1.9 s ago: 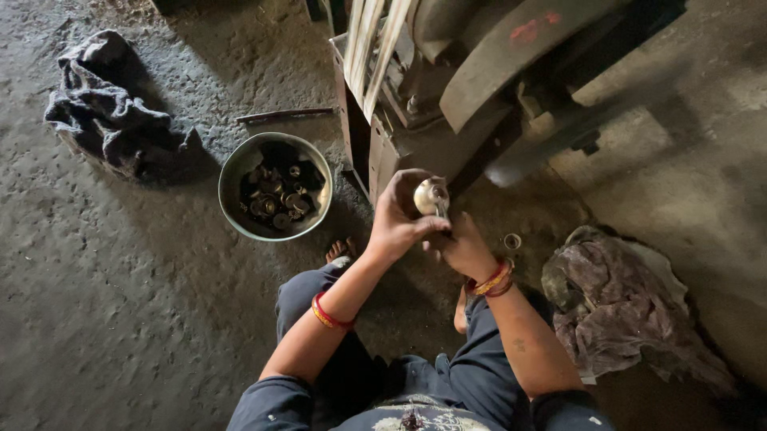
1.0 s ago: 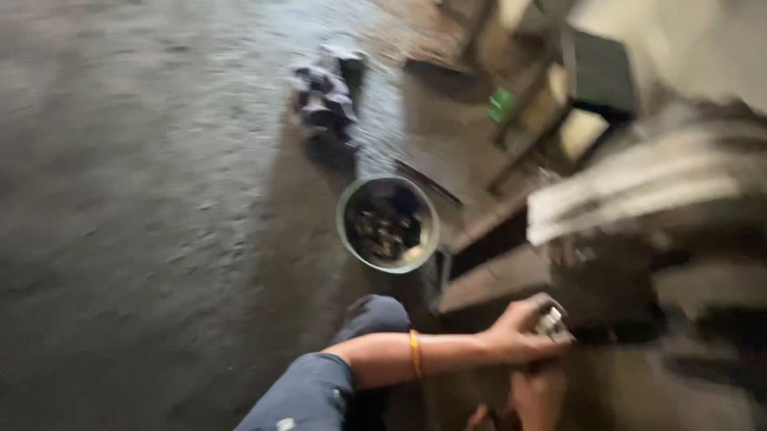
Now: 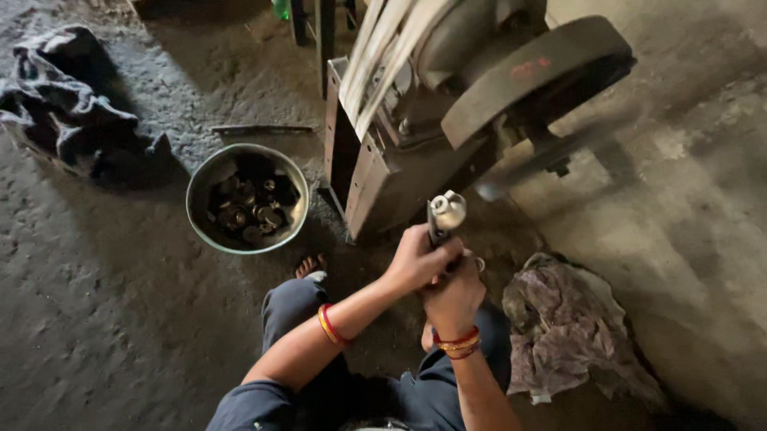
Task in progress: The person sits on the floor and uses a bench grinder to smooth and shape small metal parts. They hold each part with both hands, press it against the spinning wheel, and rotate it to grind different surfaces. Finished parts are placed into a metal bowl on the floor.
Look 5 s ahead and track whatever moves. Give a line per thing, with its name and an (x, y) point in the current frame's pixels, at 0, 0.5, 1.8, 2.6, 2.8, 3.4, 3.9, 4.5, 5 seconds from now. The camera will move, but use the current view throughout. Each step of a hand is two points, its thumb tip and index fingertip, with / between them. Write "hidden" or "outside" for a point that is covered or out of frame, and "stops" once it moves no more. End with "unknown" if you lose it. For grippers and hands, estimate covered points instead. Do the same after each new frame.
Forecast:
bell-shaped brass part: (448, 211) (444, 211) (486, 213) (492, 212) (490, 218) (491, 218) (498, 215) (496, 216) (502, 212)
orange-handled pliers: (439, 244) (431, 246) (474, 255) (482, 255) (481, 261) (483, 260) (488, 256) (485, 258) (492, 254)
left hand: (459, 243)/(454, 241) (452, 238)/(458, 251) (493, 248)/(497, 263) (504, 249)/(502, 266) (504, 254)/(507, 266) (505, 252)/(506, 266) stops
right hand: (420, 270)/(450, 249) (440, 307)/(426, 254) (514, 274)/(458, 299) (529, 272)/(461, 300) (532, 281)/(466, 306) (533, 277)/(462, 307) (537, 276)/(465, 304) (536, 281)/(467, 306) (538, 275)/(469, 302)

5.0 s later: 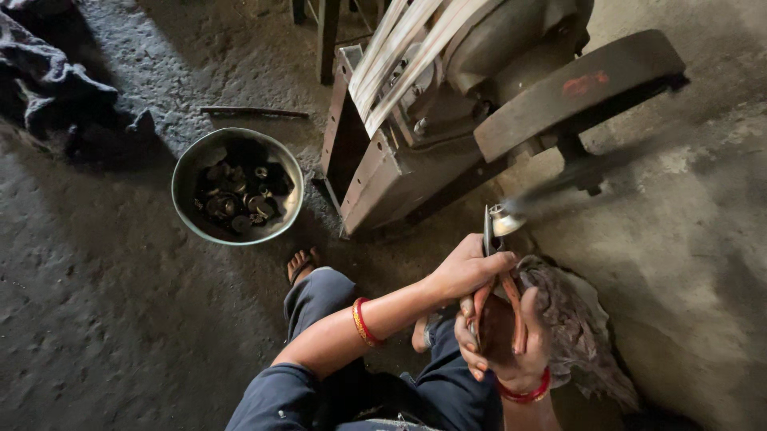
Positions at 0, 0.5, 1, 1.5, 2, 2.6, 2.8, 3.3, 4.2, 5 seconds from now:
bell-shaped brass part: (506, 220) (502, 223) (494, 223) (499, 219) (505, 210) (498, 215) (497, 217) (503, 215) (500, 216) (484, 214)
orange-handled pliers: (493, 261) (489, 265) (466, 256) (468, 253) (475, 246) (471, 249) (471, 250) (475, 248) (472, 249) (461, 246)
left hand: (510, 257)/(503, 279) (509, 261)/(500, 280) (486, 264)/(485, 269) (486, 257)/(490, 255) (491, 251)/(494, 250) (482, 256)/(489, 253) (485, 255)/(495, 248) (489, 253)/(499, 246) (483, 255)/(490, 250) (478, 252)/(495, 236)
right hand: (538, 285)/(468, 309) (537, 289)/(469, 311) (478, 296)/(442, 269) (458, 291)/(442, 269) (469, 285)/(450, 284) (451, 283)/(436, 278) (446, 282)/(430, 285) (452, 279)/(436, 282) (448, 279)/(432, 277) (428, 280)/(430, 268)

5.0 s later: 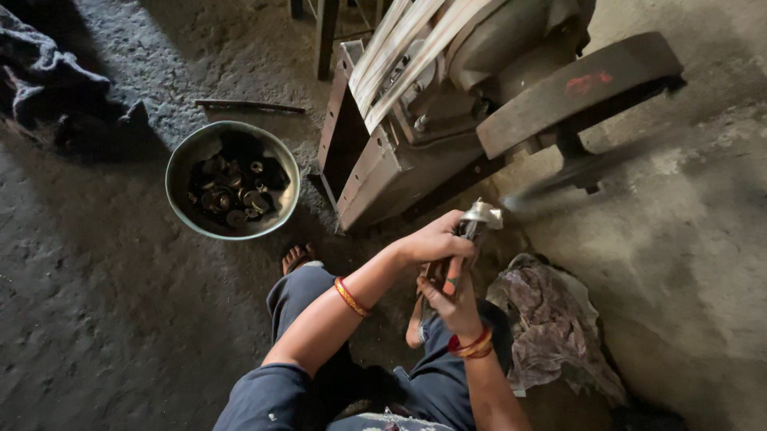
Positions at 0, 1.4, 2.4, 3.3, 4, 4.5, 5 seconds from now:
bell-shaped brass part: (484, 214) (474, 215) (432, 270) (401, 206) (407, 235) (439, 224) (442, 209)
orange-handled pliers: (460, 245) (455, 247) (421, 300) (422, 257) (409, 267) (431, 251) (438, 232)
left hand: (477, 252)/(494, 236) (469, 249)/(478, 233) (434, 287)/(442, 253) (383, 190)/(406, 176) (405, 199)/(418, 229) (440, 253)/(449, 216) (447, 237)/(453, 208)
right hand: (426, 278)/(428, 266) (425, 279)/(427, 263) (395, 314)/(387, 298) (406, 272)/(405, 242) (398, 292)/(395, 263) (413, 248)/(419, 230) (419, 229)/(423, 216)

